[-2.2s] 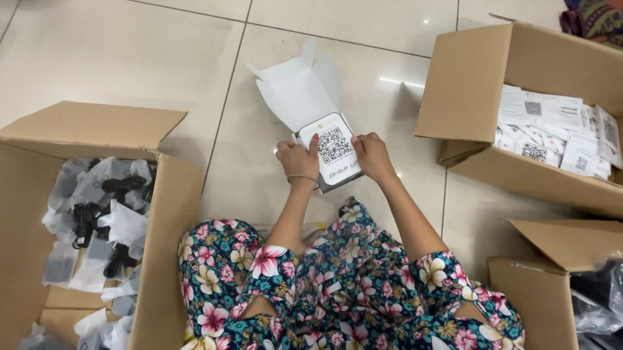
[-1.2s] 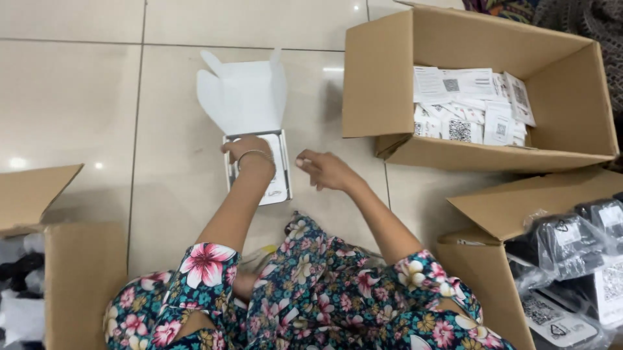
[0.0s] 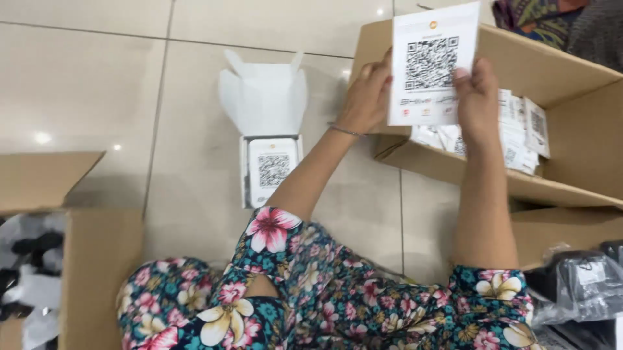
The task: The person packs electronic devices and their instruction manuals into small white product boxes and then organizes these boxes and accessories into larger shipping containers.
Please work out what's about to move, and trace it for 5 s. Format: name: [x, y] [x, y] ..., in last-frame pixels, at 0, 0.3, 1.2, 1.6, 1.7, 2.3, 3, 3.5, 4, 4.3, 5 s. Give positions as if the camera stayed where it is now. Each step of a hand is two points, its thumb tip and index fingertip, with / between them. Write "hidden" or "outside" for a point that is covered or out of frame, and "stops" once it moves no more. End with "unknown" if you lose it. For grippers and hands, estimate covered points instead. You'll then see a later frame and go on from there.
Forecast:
white JioVoiceBox product box: [270, 160] [270, 160] [242, 153] [248, 175] [252, 176] [259, 175] [256, 180] [267, 197] [264, 204] [265, 207] [264, 213]
QR code manual packet: [432, 65] [272, 164] [268, 178] [268, 178] [268, 178] [268, 178] [268, 178] hidden hidden hidden hidden
left hand: [383, 82]/[382, 44] [270, 155]/[264, 138] [207, 89]/[228, 89] [241, 158]/[244, 137] [235, 153]/[243, 138] [258, 172]/[253, 142] [259, 191]/[255, 153] [261, 207]/[259, 178] [231, 181]/[251, 151] [248, 189]/[261, 166] [257, 229]/[270, 197]
right hand: [444, 74]/[441, 67] [299, 160]/[306, 140] [318, 85]/[304, 90] [298, 162]/[298, 143] [299, 162]/[298, 143] [300, 166]/[299, 141] [301, 183]/[296, 162] [297, 217]/[296, 195] [330, 172]/[320, 180] [320, 172]/[310, 171] [318, 223]/[302, 200]

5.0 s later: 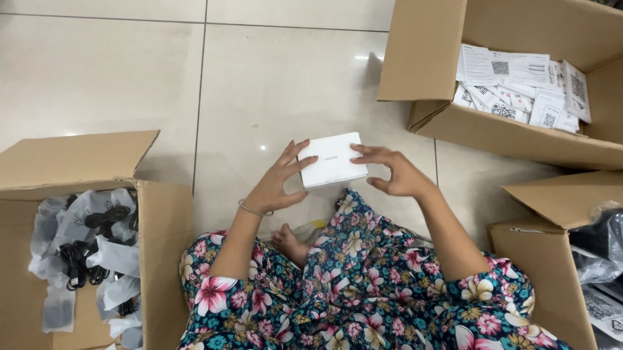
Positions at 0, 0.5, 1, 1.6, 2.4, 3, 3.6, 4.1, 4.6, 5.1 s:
white JioVoiceBox product box: [332, 160] [329, 158] [322, 151] [319, 151] [328, 167] outside outside hidden hidden hidden
left hand: [307, 191]/[319, 160] [329, 182]/[314, 158] [339, 181]/[314, 159] [308, 173]/[329, 126] [320, 191]/[317, 147] outside/[565, 341] outside outside [264, 282]/[245, 250] outside
right hand: [368, 184]/[351, 161] [338, 181]/[349, 161] [344, 164]/[342, 140] [320, 186]/[332, 124] [333, 196]/[330, 145] outside unknown

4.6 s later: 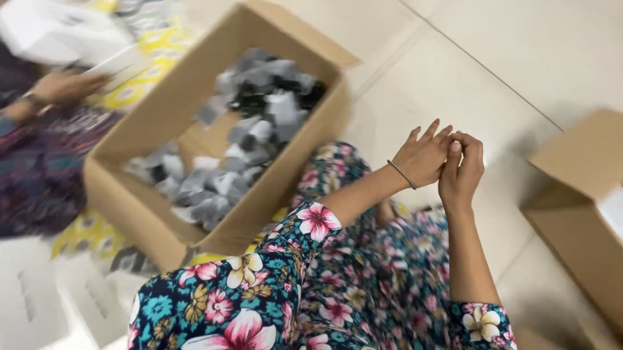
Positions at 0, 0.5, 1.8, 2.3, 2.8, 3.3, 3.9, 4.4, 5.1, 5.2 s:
white JioVoiceBox product box: hidden [88, 239] [449, 169] [463, 186] [456, 183] [442, 177] [438, 168] [446, 169] [436, 183] [426, 191]
left hand: [447, 161]/[453, 137] [234, 180]/[171, 153] [430, 209]/[444, 168] [419, 212]/[451, 175] [431, 175]/[435, 168] [450, 120]/[444, 112] [417, 188]/[436, 180] [426, 181]/[442, 175] [412, 191]/[432, 185] [401, 199]/[422, 193]
right hand: [456, 143]/[454, 139] [260, 124]/[231, 115] [449, 199]/[467, 204] [477, 207]/[474, 207] [445, 203]/[462, 186] [420, 239]/[418, 227] [389, 240]/[395, 224] [323, 296]/[325, 299] [349, 237]/[357, 244] [348, 241]/[361, 253]

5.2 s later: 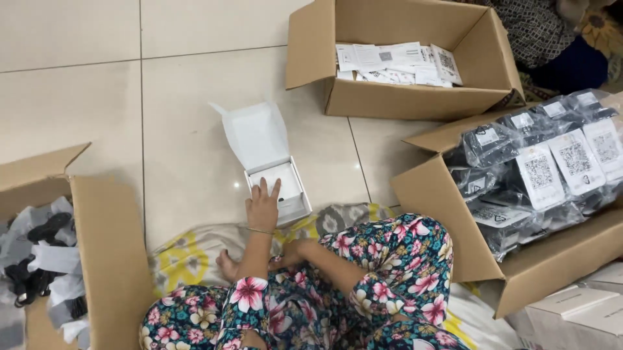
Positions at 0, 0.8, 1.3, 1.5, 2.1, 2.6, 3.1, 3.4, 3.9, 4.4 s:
white JioVoiceBox product box: [274, 182] [284, 172] [284, 172] [284, 172] [284, 172] [284, 172] [284, 172] [284, 172] [276, 158] [286, 158]
QR code speaker device: [487, 146] [502, 150] [521, 129] [477, 125] [359, 179] [355, 194] [292, 173] [290, 170] [284, 168] [293, 169]
left hand: [270, 198]/[278, 178] [444, 184]/[450, 143] [484, 131]/[474, 90] [426, 138]/[415, 109] [350, 162]/[348, 168] [356, 189]/[352, 179] [281, 153]/[264, 159] [278, 156]/[267, 162] [270, 159]/[252, 152] [289, 143]/[284, 129]
right hand: [272, 269]/[293, 257] [519, 186]/[526, 185] [508, 186]/[520, 179] [480, 154]/[487, 139] [366, 161]/[370, 141] [367, 175]/[364, 172] [307, 158]/[311, 161] [309, 154]/[315, 161] [292, 155]/[302, 149] [363, 82]/[375, 62]

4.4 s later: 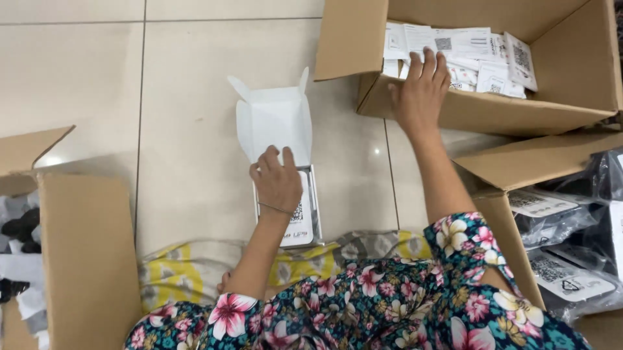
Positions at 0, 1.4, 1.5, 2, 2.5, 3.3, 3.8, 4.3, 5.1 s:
white JioVoiceBox product box: [284, 190] [248, 192] [248, 192] [248, 192] [248, 192] [249, 208] [249, 216] [252, 207] [257, 209]
QR code speaker device: [292, 209] [263, 195] [263, 195] [263, 195] hidden hidden hidden hidden hidden
QR code manual packet: hidden [396, 109] [396, 104] [349, 112] [269, 212] [264, 214] hidden hidden hidden
left hand: [290, 163]/[283, 145] [383, 86]/[381, 87] [386, 83]/[383, 84] [323, 63]/[317, 51] [264, 217]/[235, 199] [175, 173]/[207, 154] [248, 231]/[235, 206] [237, 214]/[223, 195] [218, 220]/[215, 185]
right hand: [388, 83]/[407, 57] [409, 79]/[409, 73] [411, 73]/[412, 67] [362, 98]/[367, 71] [280, 191]/[280, 169] [273, 142]/[264, 138] [277, 222]/[258, 201] [274, 197]/[272, 183] [295, 185]/[284, 160]

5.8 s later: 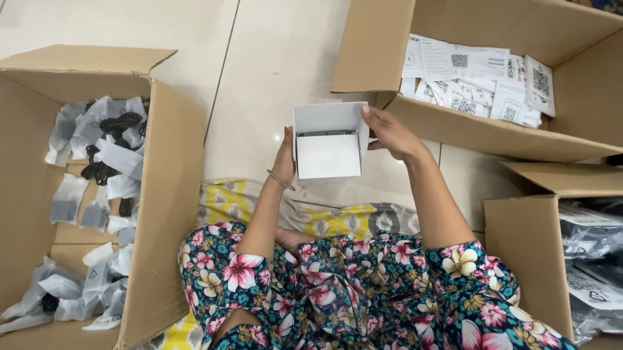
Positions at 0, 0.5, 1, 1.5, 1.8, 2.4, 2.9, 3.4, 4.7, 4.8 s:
white JioVoiceBox product box: [329, 146] [336, 143] [339, 146] [337, 150] [336, 153] [324, 151] [360, 144] [359, 140] hidden hidden
left hand: [286, 128]/[309, 122] [296, 133]/[305, 118] [306, 140]/[310, 121] [331, 164]/[310, 138] [332, 178]/[307, 141] [338, 183]/[305, 159] [354, 165]/[368, 127] [343, 159]/[362, 116] unknown
right hand: [363, 108]/[354, 113] [377, 112]/[361, 112] [380, 115]/[365, 114] [350, 160]/[357, 152] [340, 174]/[358, 149] [347, 163]/[341, 136] [362, 162]/[367, 128] [358, 163]/[373, 116] unknown

